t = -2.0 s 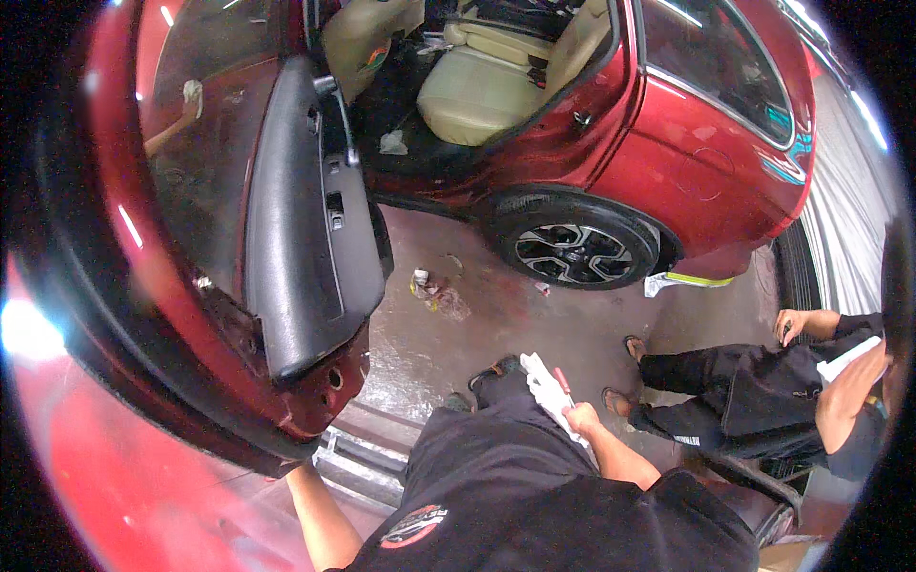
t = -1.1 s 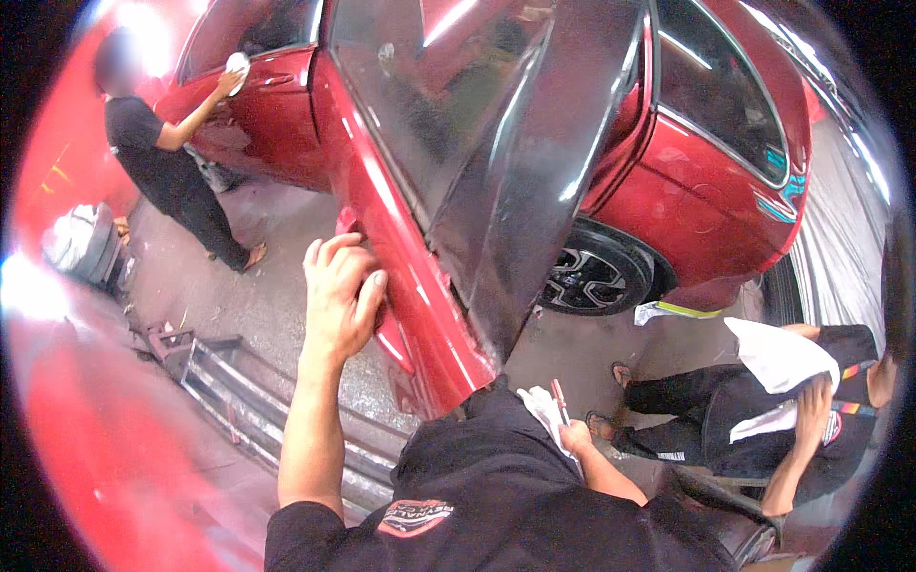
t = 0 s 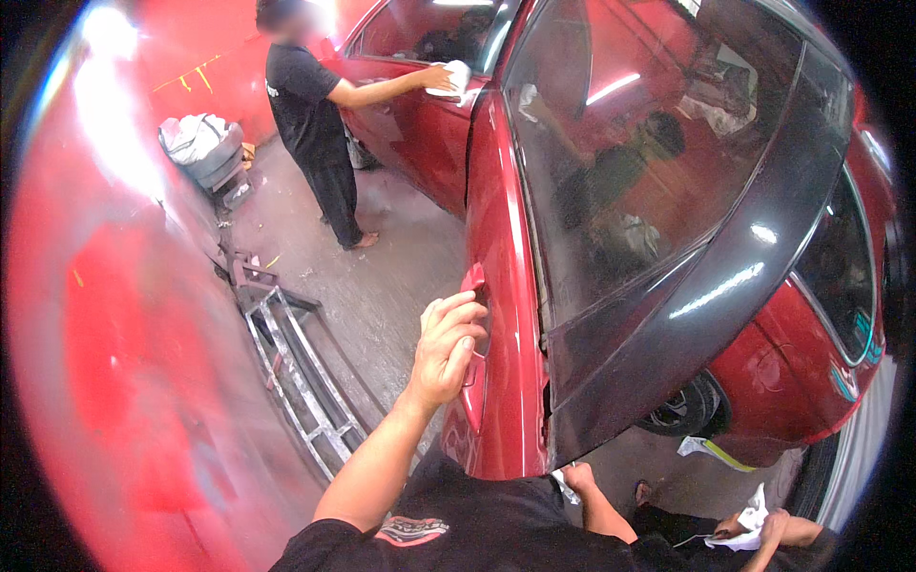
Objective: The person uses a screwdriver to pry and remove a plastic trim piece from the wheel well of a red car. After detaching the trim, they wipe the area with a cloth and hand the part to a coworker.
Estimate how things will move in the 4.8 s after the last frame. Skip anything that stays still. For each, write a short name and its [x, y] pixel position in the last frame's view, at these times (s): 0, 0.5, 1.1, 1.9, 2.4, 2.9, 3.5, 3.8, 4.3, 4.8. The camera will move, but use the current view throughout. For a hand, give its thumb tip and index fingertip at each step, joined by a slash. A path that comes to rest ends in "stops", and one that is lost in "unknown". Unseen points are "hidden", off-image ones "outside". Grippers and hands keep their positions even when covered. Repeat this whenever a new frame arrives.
red rear car door: [532, 229] [523, 222] [509, 219] [537, 301] stops
white cloth: [567, 488] [525, 542] [485, 517] [474, 526] [506, 531] [476, 547] [387, 411] [356, 339] [355, 338] [333, 335]
red-handled screwdriver: hidden hidden [501, 525] [503, 531] [546, 538] [542, 563] [471, 562] [433, 552] [438, 529] [460, 540]
left hand: [475, 340]/[482, 336] [472, 354]/[484, 337] [460, 365]/[482, 338] [392, 401]/[391, 399] [414, 496]/[444, 498] [462, 547]/[487, 536] [374, 389]/[391, 387] [355, 328]/[360, 326] [360, 336]/[362, 339] [330, 341]/[334, 338]
right hand: [565, 467]/[571, 471] [534, 506]/[539, 512] [485, 535]/[486, 544] [503, 524]/[490, 512] [524, 549]/[522, 542] [510, 563]/[489, 552] [456, 553]/[452, 552] [422, 544]/[416, 547] [426, 526]/[419, 529] [446, 534]/[443, 537]

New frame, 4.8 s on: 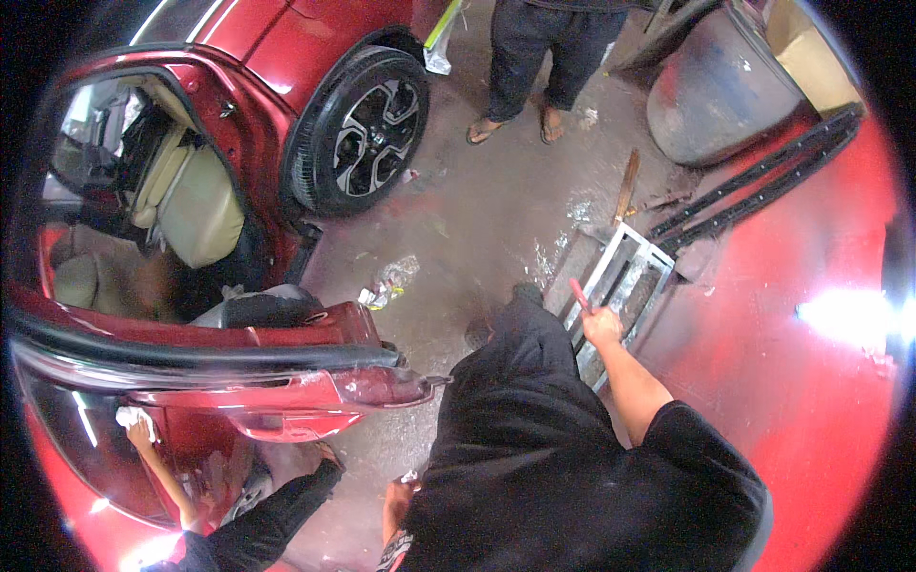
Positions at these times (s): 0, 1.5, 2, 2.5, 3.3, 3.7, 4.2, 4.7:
white cloth: [409, 479] [383, 459] hidden hidden [371, 424] [361, 448] [444, 481] [441, 462]
red-handled screwdriver: [584, 303] [612, 298] [610, 292] [611, 295] [611, 295] hidden hidden hidden
left hand: [415, 480]/[413, 476] [375, 481]/[367, 483] [389, 486]/[378, 490] [392, 482]/[387, 484] [356, 427]/[360, 410] [361, 453]/[344, 433] [427, 469]/[423, 468] [433, 463]/[429, 463]
right hand: [587, 313]/[592, 314] [602, 300]/[599, 301] [603, 298]/[598, 299] [574, 334]/[575, 341] [387, 408]/[393, 404] [335, 434]/[342, 446] [419, 415]/[419, 409] [410, 425]/[408, 414]

